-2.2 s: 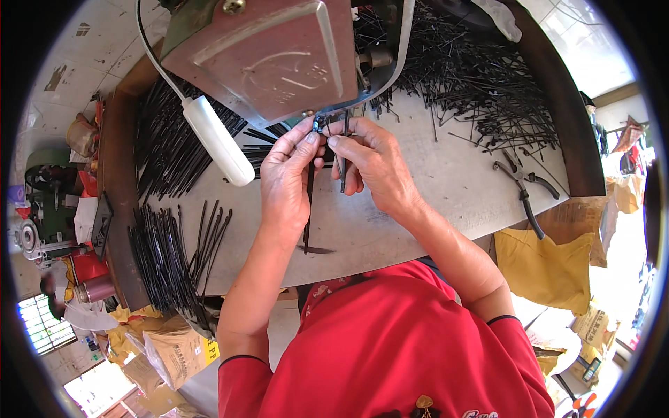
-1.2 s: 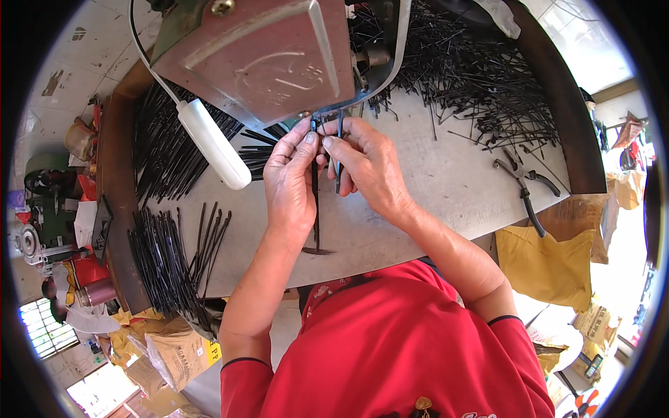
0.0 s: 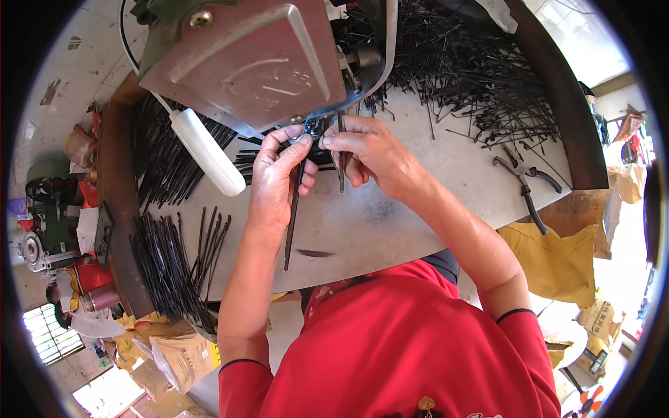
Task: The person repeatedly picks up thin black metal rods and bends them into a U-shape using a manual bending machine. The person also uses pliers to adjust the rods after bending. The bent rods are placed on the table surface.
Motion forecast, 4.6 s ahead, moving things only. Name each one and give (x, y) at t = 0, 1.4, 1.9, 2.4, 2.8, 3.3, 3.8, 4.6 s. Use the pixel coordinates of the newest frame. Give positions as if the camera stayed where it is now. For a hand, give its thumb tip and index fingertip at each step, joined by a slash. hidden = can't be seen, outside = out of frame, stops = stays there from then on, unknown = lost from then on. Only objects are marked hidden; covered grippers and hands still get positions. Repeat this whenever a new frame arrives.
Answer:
long black metal rib: (294, 201) (276, 139) (285, 133) (288, 124) (283, 196) (298, 202) (310, 194) (312, 193)
short black metal rib: (341, 155) (349, 116) (351, 108) (348, 103) hidden hidden hidden hidden
left hand: (305, 137)/(302, 131) (270, 140)/(260, 140) (276, 137)/(268, 139) (259, 134)/(254, 127) (245, 146)/(251, 147) (269, 146)/(274, 147) (309, 135)/(306, 127) (311, 134)/(307, 126)
right hand: (330, 140)/(335, 149) (369, 107)/(357, 113) (367, 99)/(356, 106) (363, 95)/(352, 100) (491, 139)/(483, 130) (497, 110)/(496, 94) (328, 132)/(329, 141) (325, 127)/(322, 133)

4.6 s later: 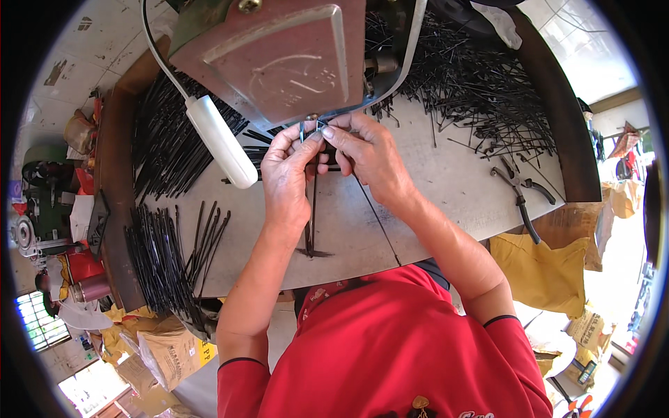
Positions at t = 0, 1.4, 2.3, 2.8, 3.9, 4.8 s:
long black metal rib: (315, 193) (341, 194) (336, 198) (334, 201) (304, 228) hidden
long thin black rod: (365, 195) (385, 187) (361, 202) (359, 205) (354, 247) hidden
left hand: (317, 135)/(313, 126) (329, 139)/(316, 143) (320, 143)/(310, 148) (322, 138)/(307, 144) (296, 174)/(285, 175) (186, 218)/(173, 200)
right hand: (332, 129)/(328, 134) (344, 135)/(337, 145) (338, 140)/(328, 149) (338, 142)/(330, 151) (324, 181)/(319, 195) (385, 122)/(372, 111)

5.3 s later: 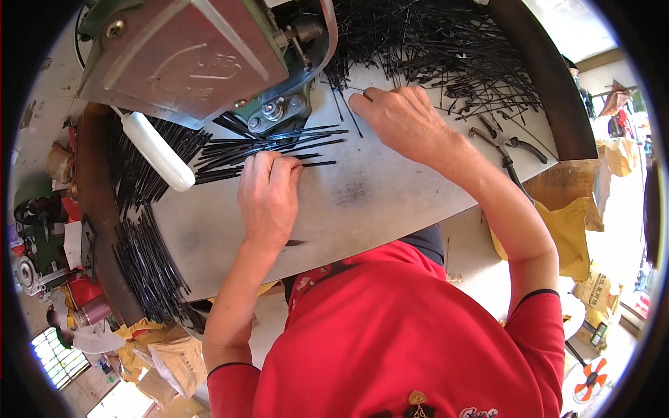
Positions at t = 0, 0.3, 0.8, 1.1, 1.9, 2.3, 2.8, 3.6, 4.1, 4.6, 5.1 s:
short black metal rib: (305, 165) (295, 164) (284, 153) (263, 161) (275, 165) (249, 150) (267, 135) (269, 133) (266, 127) (294, 140) (302, 144)
thin hooked wire: hidden hidden hidden (376, 126) (296, 156) (295, 142) (282, 120) (279, 120) (278, 122) (300, 135) hidden
thin black rod with hooked end: (351, 115) (350, 116) (357, 130) (335, 111) stops
left hand: (296, 169)/(294, 164) (291, 170)/(286, 166) (277, 170)/(280, 162) (255, 173)/(254, 167) (275, 169)/(284, 160) (246, 135)/(251, 128) (261, 126)/(263, 113) (264, 123)/(265, 110) (262, 120)/(266, 113) (270, 141)/(272, 136) (193, 151)/(191, 147)
right hand: (380, 114)/(370, 108) (368, 112)/(360, 107) (377, 116)/(374, 113) (400, 124)/(397, 119) (313, 161)/(307, 152) (310, 144)/(310, 141) (310, 133)/(304, 118) (306, 135)/(300, 120) (299, 125)/(299, 119) (314, 146)/(306, 135) (325, 232)/(300, 221)

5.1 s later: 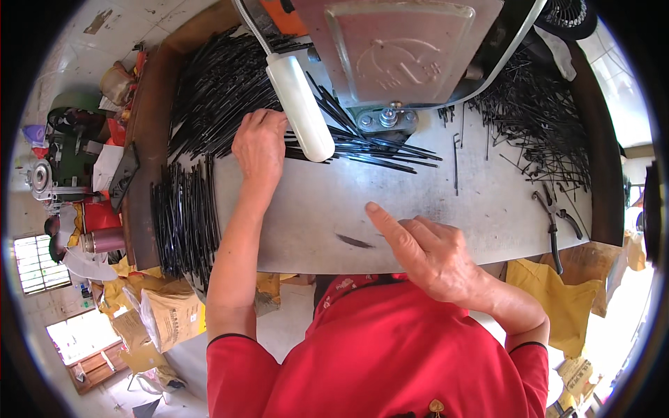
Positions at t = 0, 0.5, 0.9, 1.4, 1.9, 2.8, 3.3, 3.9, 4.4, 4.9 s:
long black metal rib: hidden (327, 185) (363, 182) (367, 180) (372, 181) (368, 197) (349, 205) (372, 180) (371, 181) (366, 185)
left hand: (283, 123)/(282, 118) (356, 132)/(348, 112) (374, 133)/(370, 116) (378, 132)/(377, 117) (380, 131)/(376, 114) (372, 130)/(367, 113) (362, 126)/(354, 109) (376, 133)/(377, 117) stops
right hand: (401, 244)/(385, 227) (409, 148)/(403, 159) (401, 132)/(396, 144) (403, 132)/(394, 140) (398, 134)/(393, 141) (394, 135)/(395, 139) (385, 132)/(391, 134) (399, 135)/(396, 142) stops

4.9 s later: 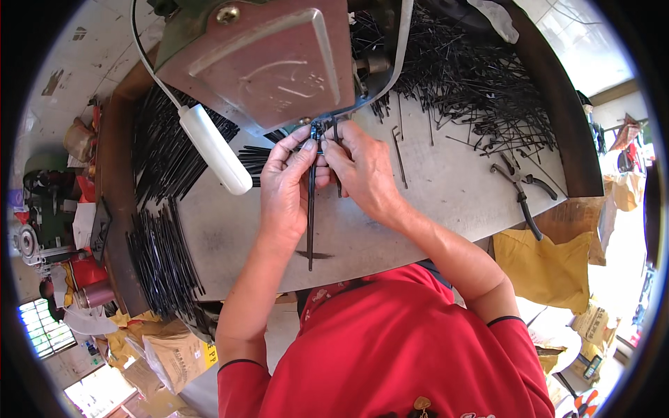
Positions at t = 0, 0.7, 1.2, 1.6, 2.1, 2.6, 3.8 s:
short black metal rib: (338, 157) (337, 158) (345, 156) (323, 160) (342, 152) (356, 119) (356, 121)
long black metal rib: (311, 199) (314, 199) (307, 203) (323, 206) (326, 177) (283, 138) (285, 141)
left hand: (310, 143)/(309, 131) (312, 143)/(310, 131) (310, 150)/(307, 141) (325, 189)/(321, 174) (323, 190)/(317, 169) (277, 141)/(268, 139) (278, 145)/(268, 144)
right hand: (330, 144)/(335, 151) (328, 140)/(332, 148) (329, 135)/(329, 145) (319, 162)/(325, 156) (338, 158)/(343, 157) (369, 109)/(358, 111) (365, 111)/(352, 109)

